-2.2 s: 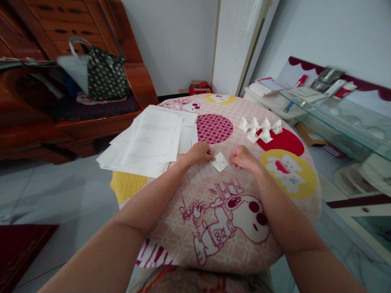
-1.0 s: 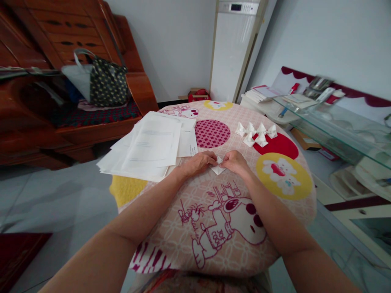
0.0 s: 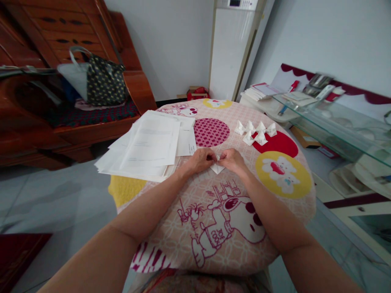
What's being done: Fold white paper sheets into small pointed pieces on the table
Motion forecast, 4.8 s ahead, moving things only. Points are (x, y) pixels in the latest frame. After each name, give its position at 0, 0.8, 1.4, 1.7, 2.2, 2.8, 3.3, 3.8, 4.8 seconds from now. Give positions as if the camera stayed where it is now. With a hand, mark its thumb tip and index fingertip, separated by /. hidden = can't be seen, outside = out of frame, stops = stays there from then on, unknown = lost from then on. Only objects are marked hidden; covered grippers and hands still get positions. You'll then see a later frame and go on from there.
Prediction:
small folded white paper: (218, 167) (217, 166) (220, 153) (224, 154) (227, 154) (223, 160) (221, 153) (219, 154) (216, 165)
left hand: (211, 162)/(215, 163) (214, 159)/(213, 160) (218, 155)/(213, 155) (220, 158)/(216, 162) (222, 161)/(218, 164) (219, 155)/(219, 150) (218, 154)/(217, 146) (215, 160)/(218, 151) (208, 172)/(214, 171)
right hand: (218, 162)/(220, 162) (218, 163)/(221, 163) (220, 155)/(220, 158) (221, 155)/(221, 155) (224, 154)/(224, 156) (220, 161)/(221, 162) (219, 160)/(219, 156) (223, 159)/(225, 162) (220, 172)/(220, 174)

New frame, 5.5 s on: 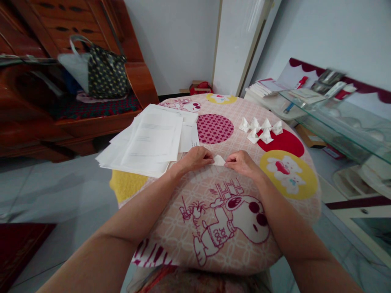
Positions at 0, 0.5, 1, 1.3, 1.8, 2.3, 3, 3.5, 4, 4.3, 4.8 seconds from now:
left hand: (211, 161)/(210, 165) (210, 160)/(206, 163) (209, 159)/(205, 162) (209, 159)/(205, 162) (211, 160)/(220, 162) (211, 162)/(220, 165) (213, 160)/(220, 163) (211, 162)/(220, 161) (212, 162)/(222, 153) (214, 161)/(222, 154) (218, 156)/(222, 154)
right hand: (225, 165)/(229, 169) (225, 163)/(229, 167) (225, 163)/(229, 167) (226, 163)/(229, 167) (225, 163)/(227, 164) (223, 163)/(225, 162) (220, 162)/(228, 165) (219, 163)/(227, 164) (222, 165)/(227, 165) (222, 163)/(228, 165) (223, 157)/(226, 165)

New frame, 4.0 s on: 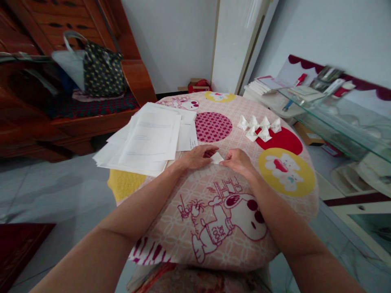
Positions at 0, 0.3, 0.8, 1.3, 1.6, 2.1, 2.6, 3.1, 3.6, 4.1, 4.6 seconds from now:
small folded white paper: (217, 158) (217, 158) (219, 155) (218, 149) (220, 150) (219, 151) (219, 151) (219, 150) (222, 152) (223, 152) (219, 155)
left hand: (210, 160)/(220, 151) (212, 160)/(221, 153) (216, 155)/(220, 153) (216, 152)/(216, 143) (218, 153)/(222, 143) (220, 151)/(225, 149) (220, 148)/(216, 153) stops
right hand: (221, 163)/(226, 163) (220, 161)/(227, 163) (221, 155)/(224, 164) (224, 155)/(218, 147) (222, 154)/(220, 152) (223, 150)/(223, 157) (222, 150)/(222, 156) (222, 152)/(221, 157) (222, 154)/(222, 155) (223, 152)/(222, 154) (225, 155)/(218, 154)

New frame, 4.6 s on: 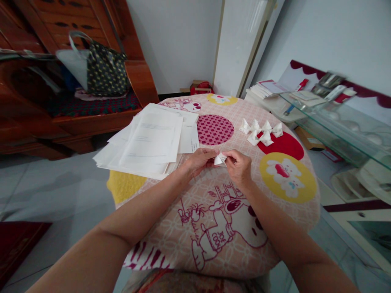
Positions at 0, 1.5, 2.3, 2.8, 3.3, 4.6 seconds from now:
small folded white paper: (221, 159) (217, 158) (218, 160) (219, 165) (219, 170) (219, 170)
left hand: (223, 152)/(220, 158) (219, 152)/(214, 159) (222, 157)/(218, 162) (221, 161)/(223, 159) (216, 167)/(220, 166) (211, 170)/(210, 171)
right hand: (227, 159)/(220, 157) (217, 162)/(219, 167) (218, 165)/(223, 171) (222, 166)/(226, 171) (223, 172)/(229, 173) (223, 173)/(225, 178)

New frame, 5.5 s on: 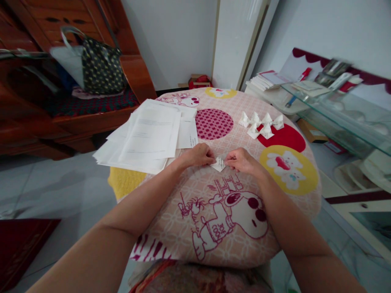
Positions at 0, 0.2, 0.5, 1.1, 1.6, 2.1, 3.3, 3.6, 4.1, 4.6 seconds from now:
small folded white paper: (218, 164) (218, 164) (219, 164) (219, 164) (219, 164) (219, 165) (219, 164) (224, 159) (224, 158) (223, 150)
left hand: (212, 162)/(210, 166) (213, 162)/(210, 166) (212, 161)/(209, 166) (212, 161)/(209, 165) (212, 161)/(209, 164) (212, 161)/(209, 165) (218, 160)/(216, 159) (221, 158)/(223, 153) (224, 157)/(217, 157) (222, 152)/(216, 152)
right hand: (226, 163)/(227, 167) (225, 162)/(227, 166) (225, 162)/(228, 166) (225, 160)/(229, 164) (224, 164)/(227, 164) (220, 161)/(228, 164) (222, 164)/(226, 164) (221, 154)/(226, 160) (223, 151)/(224, 158) (220, 153)/(221, 157)

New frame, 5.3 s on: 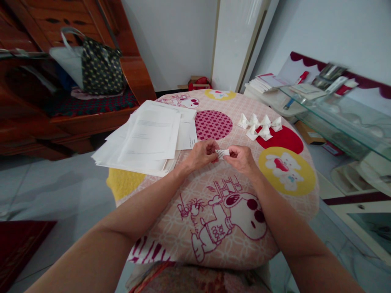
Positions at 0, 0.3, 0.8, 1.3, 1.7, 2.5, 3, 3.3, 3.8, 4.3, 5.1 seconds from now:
small folded white paper: (222, 153) (220, 156) (220, 163) (220, 164) (220, 164) (221, 163) (220, 164) (220, 163) (220, 162) stops
left hand: (216, 157)/(217, 154) (212, 156)/(216, 157) (212, 165)/(214, 169) (214, 162)/(211, 166) (213, 162)/(210, 164) (213, 161)/(211, 162) (213, 162)/(211, 163) stops
right hand: (225, 157)/(229, 160) (226, 158)/(223, 161) (224, 170)/(226, 172) (225, 166)/(228, 170) (225, 166)/(227, 169) (221, 164)/(228, 167) (228, 169)/(227, 168) (222, 165)/(228, 166) (222, 165)/(228, 167) stops

